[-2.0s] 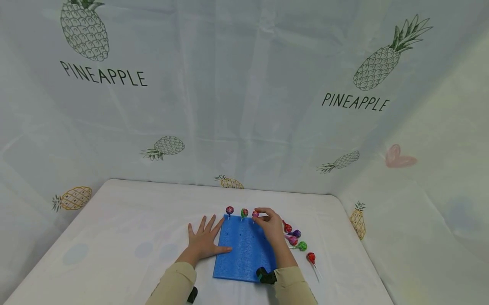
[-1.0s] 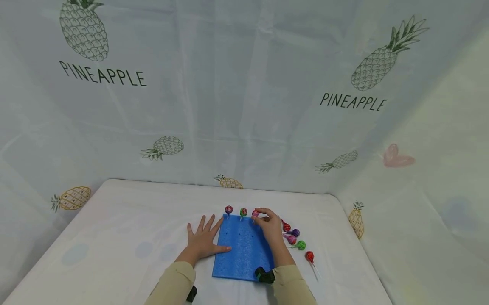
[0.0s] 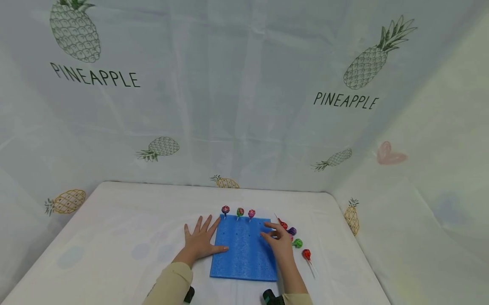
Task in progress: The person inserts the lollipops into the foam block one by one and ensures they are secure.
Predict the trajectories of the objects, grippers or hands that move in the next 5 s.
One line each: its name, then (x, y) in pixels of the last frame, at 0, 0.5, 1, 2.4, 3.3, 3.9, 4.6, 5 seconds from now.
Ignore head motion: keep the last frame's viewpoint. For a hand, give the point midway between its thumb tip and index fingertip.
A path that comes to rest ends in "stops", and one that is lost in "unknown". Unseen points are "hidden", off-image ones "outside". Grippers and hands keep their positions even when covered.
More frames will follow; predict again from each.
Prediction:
red lollipop: (306, 255) (306, 255) hidden (306, 256) (307, 255) (305, 250) (290, 237) (281, 230)
right hand: (264, 231) (278, 244) (295, 251) (313, 260) (311, 261) (309, 254) (293, 239) (282, 231)

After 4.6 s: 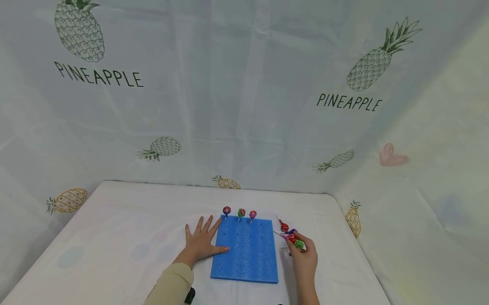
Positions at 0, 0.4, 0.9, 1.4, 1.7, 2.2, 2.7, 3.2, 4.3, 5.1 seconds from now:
red lollipop: (292, 239) (282, 232) (276, 219) (270, 216) (269, 216) (267, 214) stops
right hand: (294, 240) (283, 232) (276, 220) (272, 217) (271, 217) (269, 216) stops

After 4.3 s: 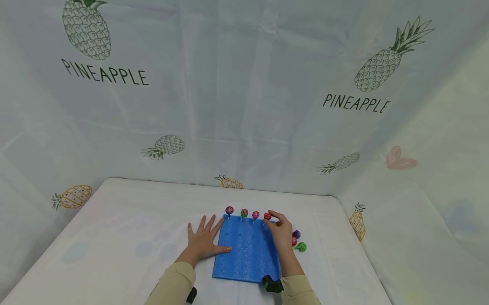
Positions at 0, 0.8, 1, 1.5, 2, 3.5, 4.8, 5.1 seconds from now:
pink and red lollipop: (293, 241) (293, 241) (293, 241) (293, 241) (293, 241) (292, 241) (284, 225) (275, 222)
right hand: (269, 219) (269, 219) (273, 222) (283, 235) (292, 241) (293, 244) (285, 226) (276, 224)

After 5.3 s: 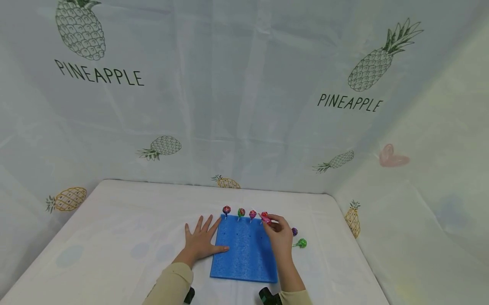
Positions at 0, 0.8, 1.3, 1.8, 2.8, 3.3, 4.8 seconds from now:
pink and red lollipop: (266, 219) (247, 224) (241, 228) (240, 230) (233, 226) (228, 225) (225, 226)
right hand: (267, 222) (246, 227) (240, 231) (238, 232) (230, 228) (225, 227) (223, 227)

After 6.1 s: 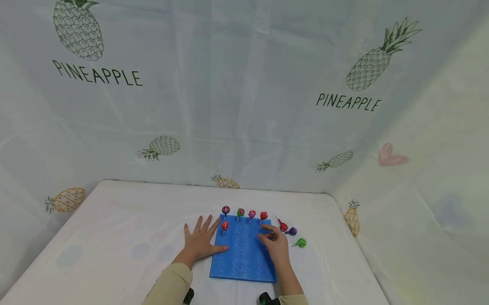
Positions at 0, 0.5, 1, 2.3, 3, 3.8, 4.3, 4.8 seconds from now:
right hand: (262, 233) (279, 233) (281, 231) (277, 237) (278, 238) (286, 235) stops

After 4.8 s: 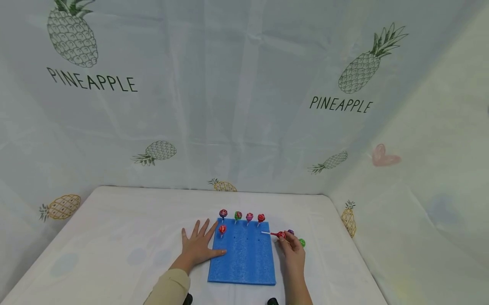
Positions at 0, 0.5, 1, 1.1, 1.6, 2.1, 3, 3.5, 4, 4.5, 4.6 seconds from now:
red lollipop: (280, 235) (270, 235) (256, 235) (254, 235) (251, 235) (248, 234) (239, 230) (235, 228) stops
right hand: (285, 237) (273, 238) (258, 238) (256, 238) (252, 239) (249, 237) (239, 232) (236, 229) stops

